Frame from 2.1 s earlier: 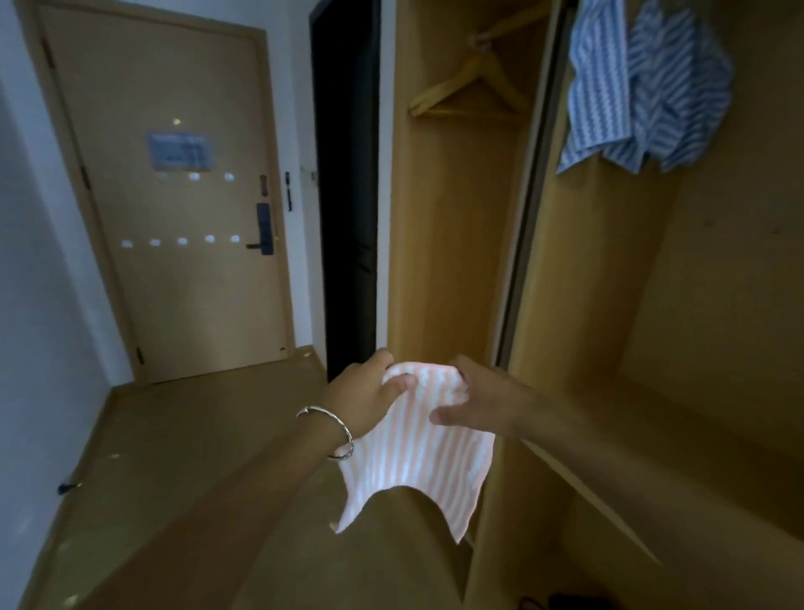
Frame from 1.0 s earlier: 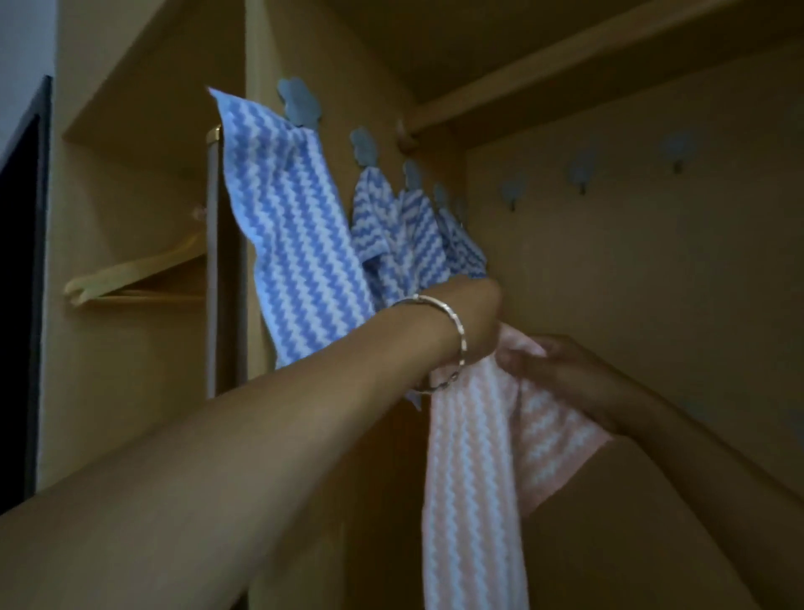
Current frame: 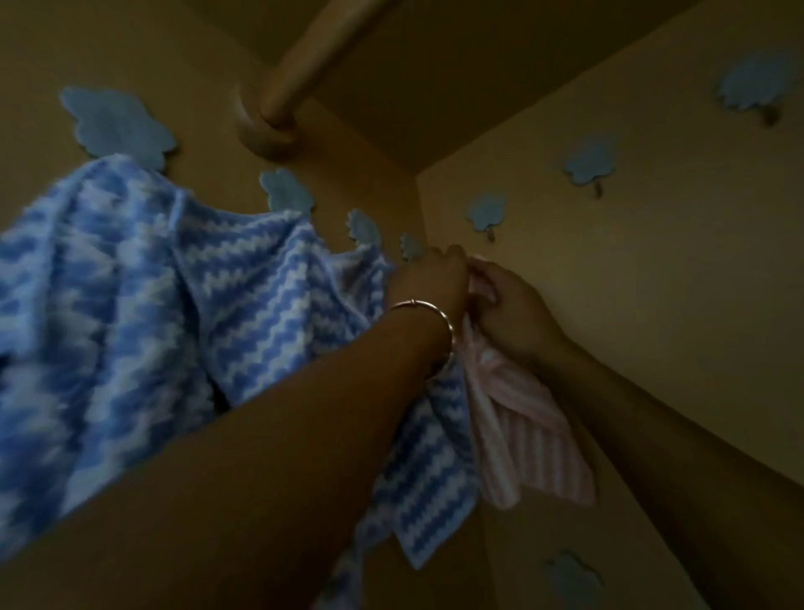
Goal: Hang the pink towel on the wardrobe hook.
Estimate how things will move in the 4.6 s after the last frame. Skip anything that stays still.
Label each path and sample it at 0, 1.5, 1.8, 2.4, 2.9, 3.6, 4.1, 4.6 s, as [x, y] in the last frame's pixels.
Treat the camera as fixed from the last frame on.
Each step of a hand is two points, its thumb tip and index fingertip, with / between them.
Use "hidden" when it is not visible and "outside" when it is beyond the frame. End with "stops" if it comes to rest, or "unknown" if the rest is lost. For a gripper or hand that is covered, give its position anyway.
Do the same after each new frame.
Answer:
pink and white striped towel: [518, 421] [463, 370] [463, 370] [463, 370] hidden hidden hidden hidden
left hand: [456, 275]/[449, 258] [492, 497]/[475, 417] [484, 599]/[462, 473] unknown
right hand: [469, 291]/[457, 255] [475, 499]/[450, 443] [476, 607]/[453, 579] unknown

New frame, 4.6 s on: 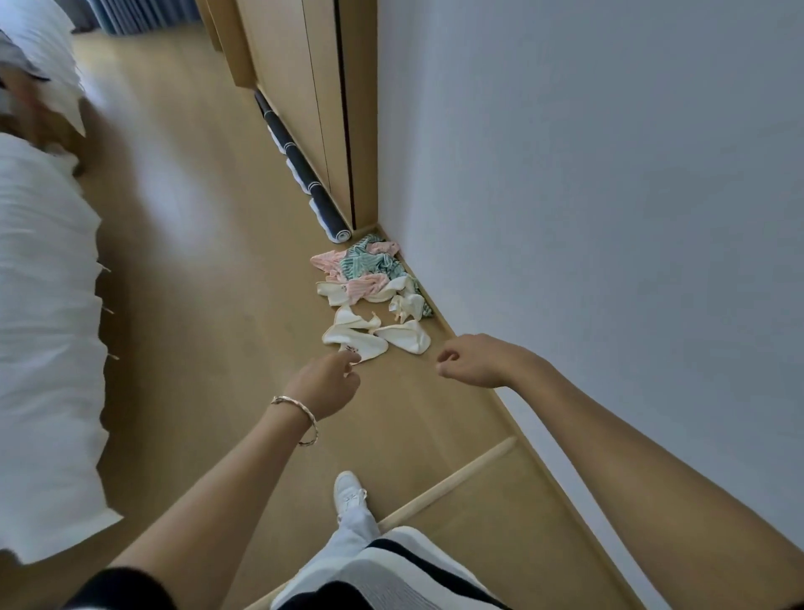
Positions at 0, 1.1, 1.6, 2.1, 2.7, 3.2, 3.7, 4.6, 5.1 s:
pink and white striped towel: [366, 287] [366, 287] [366, 287] [366, 287] [366, 287] [368, 275] [353, 168] [403, 77] [456, 131]
left hand: [352, 368]/[360, 353] [338, 232]/[341, 231] [351, 223]/[353, 221] [346, 258]/[350, 258] [353, 290]/[357, 287] [354, 276]/[355, 279] [337, 166]/[332, 160] [396, 46]/[395, 46] [484, 89]/[467, 84]
right hand: [437, 365]/[435, 362] [375, 223]/[374, 234] [377, 217]/[375, 227] [377, 250]/[374, 258] [380, 286]/[378, 281] [376, 272]/[376, 274] [365, 143]/[352, 145] [428, 38]/[416, 32] [511, 126]/[515, 125]

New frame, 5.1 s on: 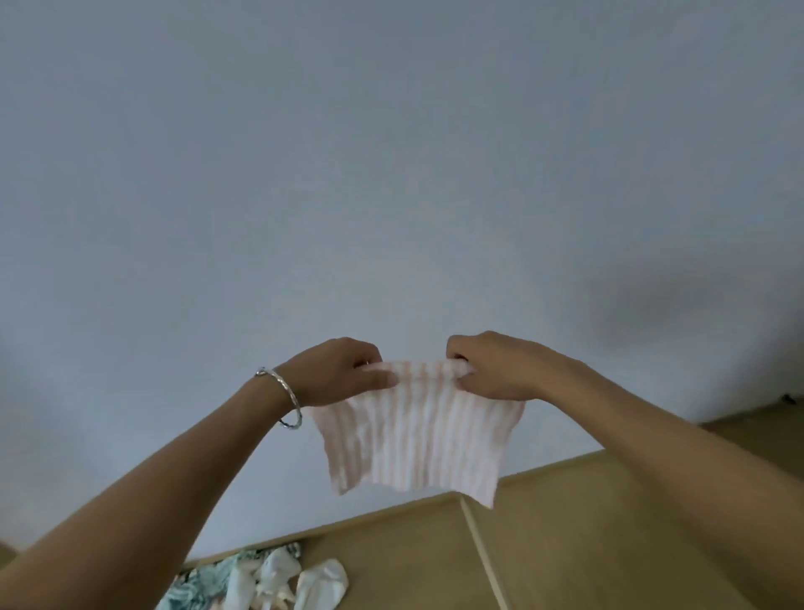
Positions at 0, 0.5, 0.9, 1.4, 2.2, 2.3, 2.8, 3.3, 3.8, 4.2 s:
pink and white striped towel: [417, 428] [753, 463] outside outside hidden hidden hidden hidden hidden hidden
left hand: [400, 373]/[369, 384] outside outside outside unknown
right hand: [457, 374]/[454, 369] outside outside outside unknown

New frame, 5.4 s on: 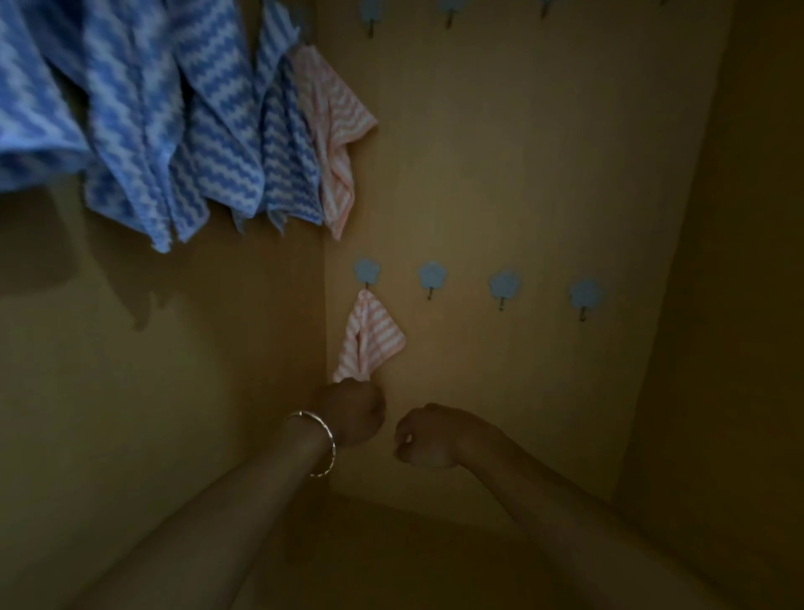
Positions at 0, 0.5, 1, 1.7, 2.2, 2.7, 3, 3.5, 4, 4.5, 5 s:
left hand: [383, 402]/[383, 408] outside outside unknown
right hand: [396, 447]/[398, 440] outside outside unknown

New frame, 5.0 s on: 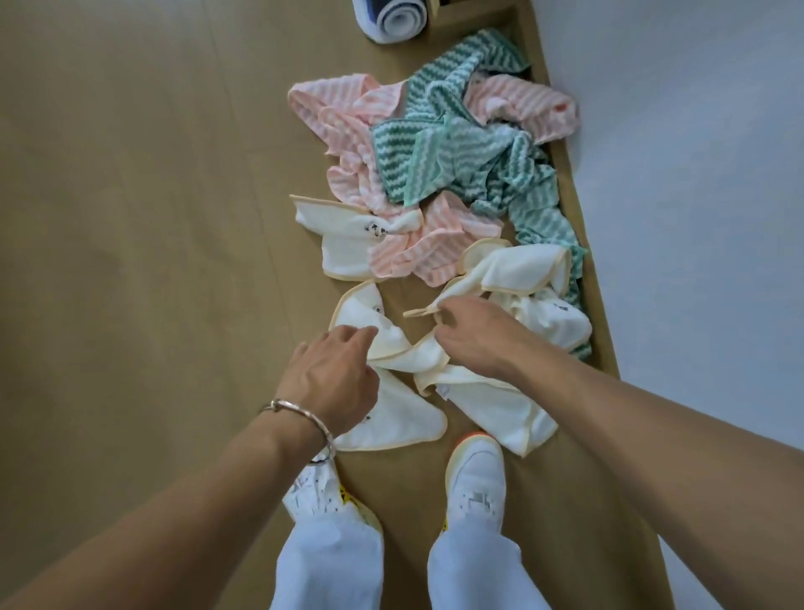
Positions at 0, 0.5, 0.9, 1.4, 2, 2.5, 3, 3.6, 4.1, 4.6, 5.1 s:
pink and white striped towel: [436, 241] [436, 241] [405, 245] hidden hidden hidden hidden hidden hidden hidden hidden
left hand: [370, 354]/[377, 310] [347, 334]/[354, 301] [322, 310]/[328, 249] unknown
right hand: [442, 323]/[436, 315] [382, 303]/[374, 267] [365, 283]/[363, 284] unknown

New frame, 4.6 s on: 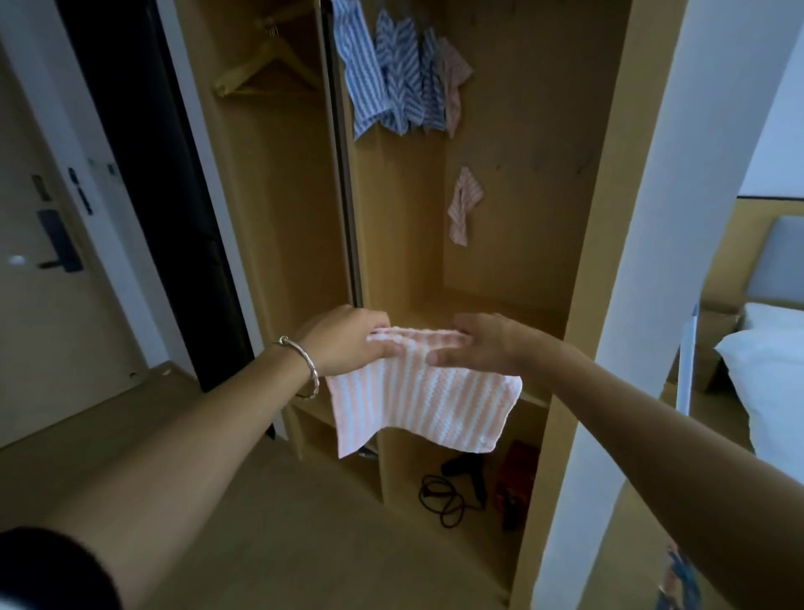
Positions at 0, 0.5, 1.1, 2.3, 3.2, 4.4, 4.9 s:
pink and white striped towel: [421, 392] [444, 320] [460, 248] [490, 212] [493, 205] [492, 214] [492, 214]
left hand: [406, 343]/[376, 346] [441, 272]/[416, 278] [460, 220]/[449, 225] [490, 171]/[485, 188] [494, 173]/[495, 187] [458, 315]/[457, 315] [453, 334]/[464, 318]
right hand: [423, 352]/[443, 345] [454, 275]/[464, 287] [461, 223]/[466, 233] [496, 175]/[498, 191] [500, 174]/[498, 192] [458, 318]/[456, 315] [458, 329]/[463, 324]

